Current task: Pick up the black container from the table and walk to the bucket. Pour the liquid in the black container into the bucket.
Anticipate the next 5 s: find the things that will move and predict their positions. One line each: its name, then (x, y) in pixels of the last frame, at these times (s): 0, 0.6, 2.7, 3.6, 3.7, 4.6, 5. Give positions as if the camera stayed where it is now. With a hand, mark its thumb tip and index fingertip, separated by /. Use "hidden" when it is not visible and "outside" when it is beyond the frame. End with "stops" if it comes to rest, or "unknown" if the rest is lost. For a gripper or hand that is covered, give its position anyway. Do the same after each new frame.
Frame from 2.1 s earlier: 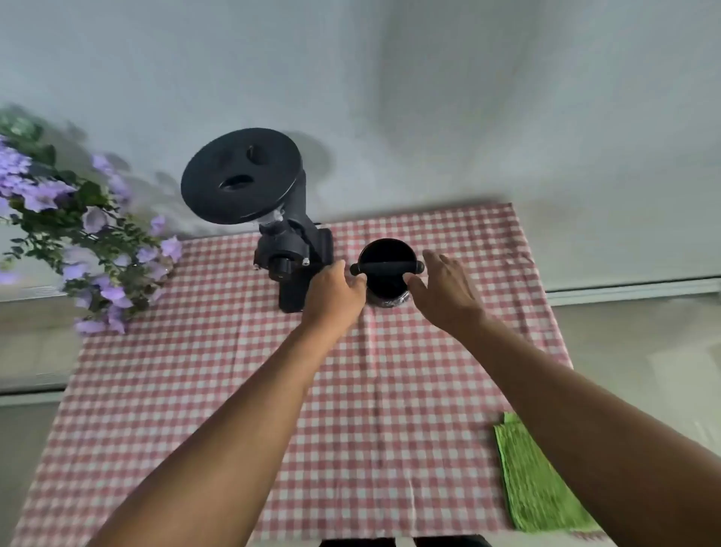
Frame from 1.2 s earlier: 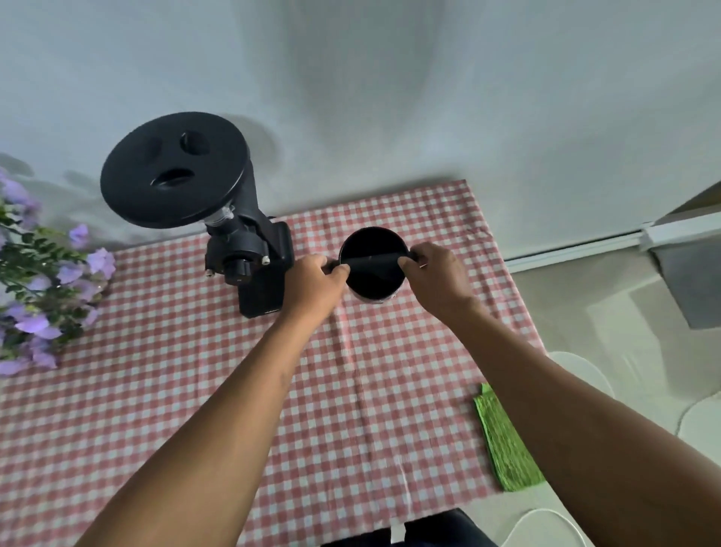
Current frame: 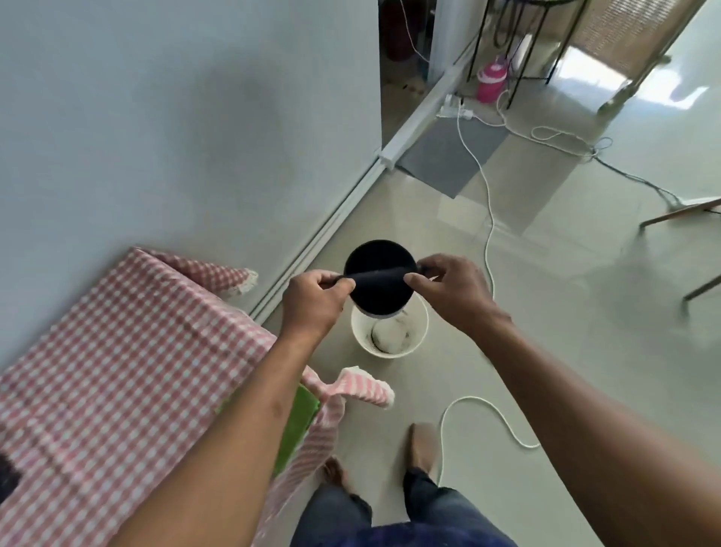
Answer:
black container with crossbar: (380, 279) (394, 271) (408, 297) (411, 297) (409, 297) (409, 295) (403, 293)
left hand: (353, 280)/(350, 287) (373, 260)/(371, 275) (418, 312)/(392, 292) (414, 314)/(393, 289) (413, 314)/(392, 290) stops
right hand: (413, 274)/(415, 271) (421, 256)/(420, 251) (443, 322)/(443, 325) unknown

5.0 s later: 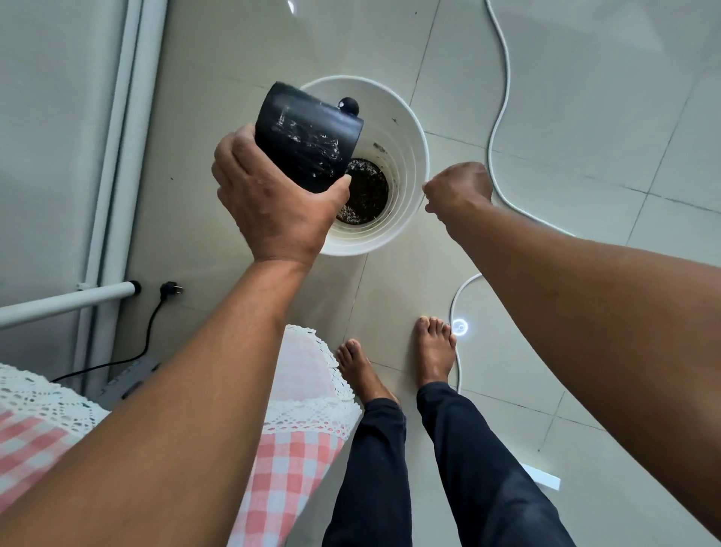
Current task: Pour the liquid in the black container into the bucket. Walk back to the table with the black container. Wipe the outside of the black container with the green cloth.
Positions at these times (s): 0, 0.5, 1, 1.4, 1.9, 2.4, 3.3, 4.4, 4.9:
black container with crossbar: (308, 135) (243, 97) hidden hidden hidden hidden hidden hidden hidden
left hand: (346, 175)/(258, 138) (267, 115)/(264, 151) unknown

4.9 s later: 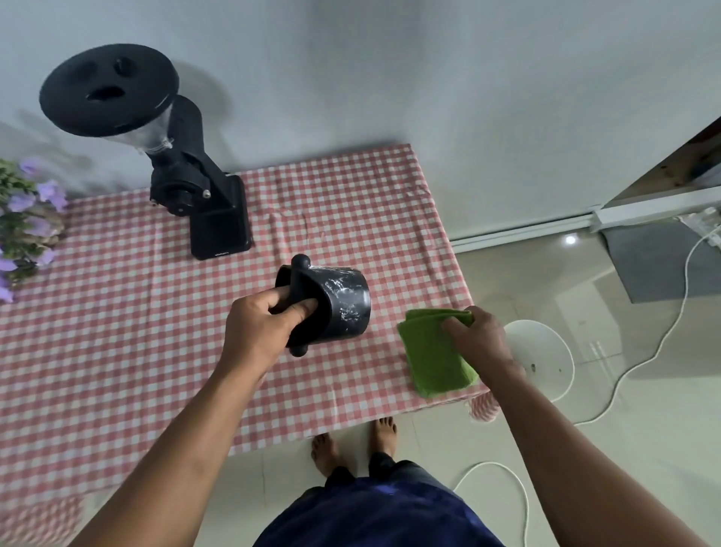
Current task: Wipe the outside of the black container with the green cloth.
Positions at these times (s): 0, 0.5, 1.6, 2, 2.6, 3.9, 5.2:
black container with crossbar: (326, 303) (314, 279) (291, 279) (287, 279) (284, 276) (297, 283) (305, 296)
green cloth: (437, 350) (357, 293) (318, 268) (310, 277) (316, 273) (321, 264) (328, 283)
left hand: (312, 298)/(309, 291) (298, 274)/(299, 271) (276, 272)/(280, 264) (266, 272)/(275, 267) (265, 269)/(268, 246) (284, 277)/(298, 264) (273, 290)/(292, 260)
right hand: (451, 324)/(454, 329) (349, 309)/(350, 296) (308, 237)/(314, 269) (302, 273)/(293, 261) (296, 298)/(293, 267) (295, 296)/(294, 273) (329, 249)/(311, 250)

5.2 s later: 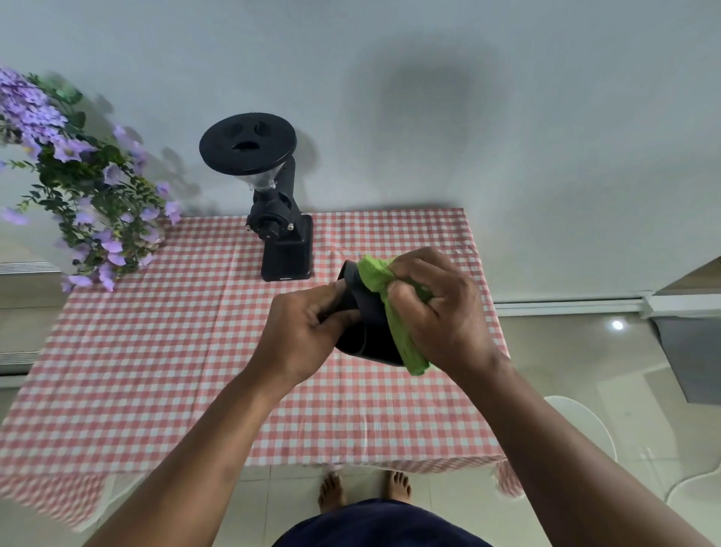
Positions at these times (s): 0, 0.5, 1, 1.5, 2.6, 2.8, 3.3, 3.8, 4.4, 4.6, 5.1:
black container with crossbar: (376, 318) (367, 321) (365, 305) (351, 294) (373, 302) (360, 294) (367, 283) (382, 282) (380, 281) (368, 280) (369, 279)
green cloth: (397, 310) (356, 284) (359, 268) (347, 262) (393, 277) (375, 266) (387, 265) (389, 246) (386, 268) (372, 270) (380, 274)
left hand: (350, 309)/(372, 286) (349, 302)/(360, 317) (345, 295)/(367, 290) (323, 287)/(339, 267) (338, 293)/(354, 260) (324, 287)/(344, 261) (327, 266)/(348, 254) (357, 271)/(359, 255) (354, 276)/(364, 268) (347, 273)/(356, 265) (349, 271)/(355, 276)
right hand: (406, 282)/(389, 281) (377, 292)/(360, 283) (376, 298)/(367, 278) (362, 296)/(354, 278) (400, 280)/(382, 264) (387, 301)/(376, 271) (392, 308)/(382, 280) (400, 275)/(385, 242) (393, 265)/(388, 221) (380, 273)/(384, 228) (381, 295)/(385, 250)

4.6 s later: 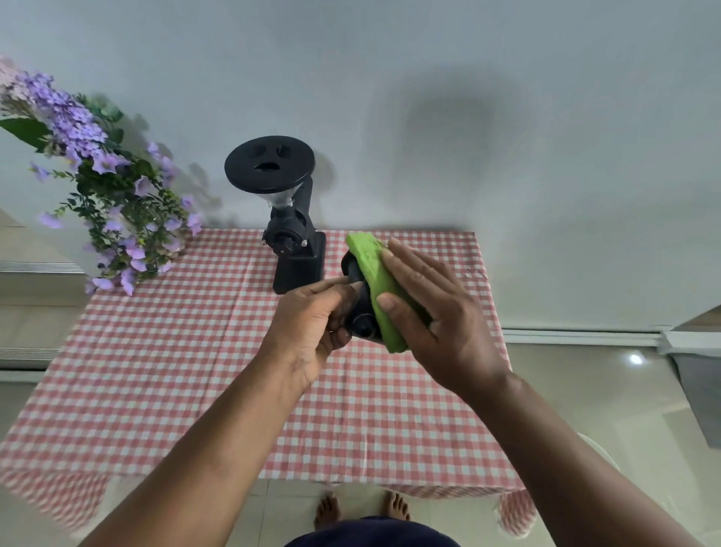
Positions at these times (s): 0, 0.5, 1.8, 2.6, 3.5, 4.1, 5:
black container with crossbar: (374, 299) (375, 298) (381, 312) (373, 316) (368, 315) (393, 333) (382, 307)
green cloth: (379, 290) (386, 295) (397, 307) (386, 306) (368, 311) (421, 317) (416, 302)
left hand: (355, 291)/(363, 284) (357, 290)/(362, 294) (359, 315)/(367, 285) (356, 317)/(358, 275) (352, 317)/(367, 316) (360, 333)/(375, 290) (349, 314)/(354, 272)
right hand: (386, 293)/(392, 250) (386, 315)/(392, 271) (403, 283)/(392, 267) (391, 274)/(381, 274) (371, 314)/(355, 293) (401, 268)/(382, 278) (416, 276)/(401, 259)

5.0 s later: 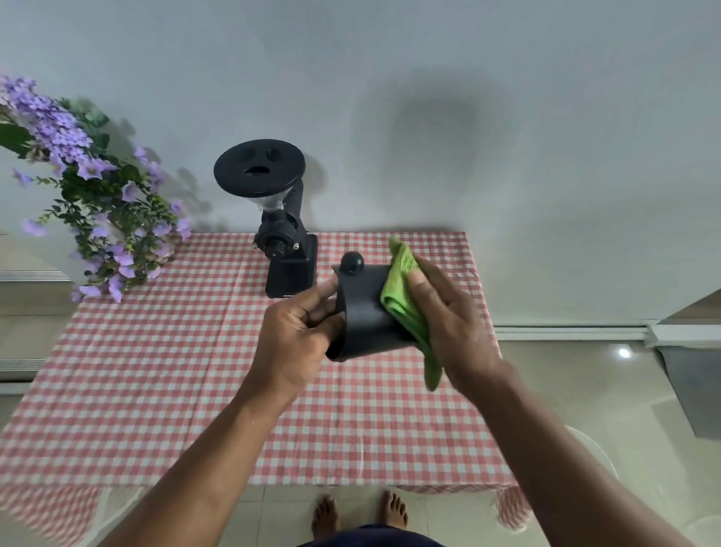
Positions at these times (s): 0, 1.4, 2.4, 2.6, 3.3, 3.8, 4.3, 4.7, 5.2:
black container with crossbar: (375, 310) (378, 317) (373, 329) (370, 336) (366, 312) (364, 315) (362, 323) (357, 320) (355, 313)
green cloth: (409, 305) (414, 331) (404, 338) (406, 344) (405, 334) (367, 320) (344, 329) (375, 317) (383, 308)
left hand: (342, 318)/(347, 276) (358, 309)/(358, 303) (361, 330)/(372, 290) (358, 335)/(367, 295) (330, 299)/(348, 302) (336, 297)/(352, 309) (332, 296)/(353, 316) (325, 296)/(346, 312) (327, 292)/(341, 308)
right hand: (409, 279)/(393, 262) (389, 335)/(402, 295) (390, 299)/(403, 278) (390, 322)/(402, 302) (401, 300)/(411, 276) (358, 334)/(357, 278) (355, 338)/(345, 310) (371, 292)/(393, 313) (373, 299)/(398, 298)

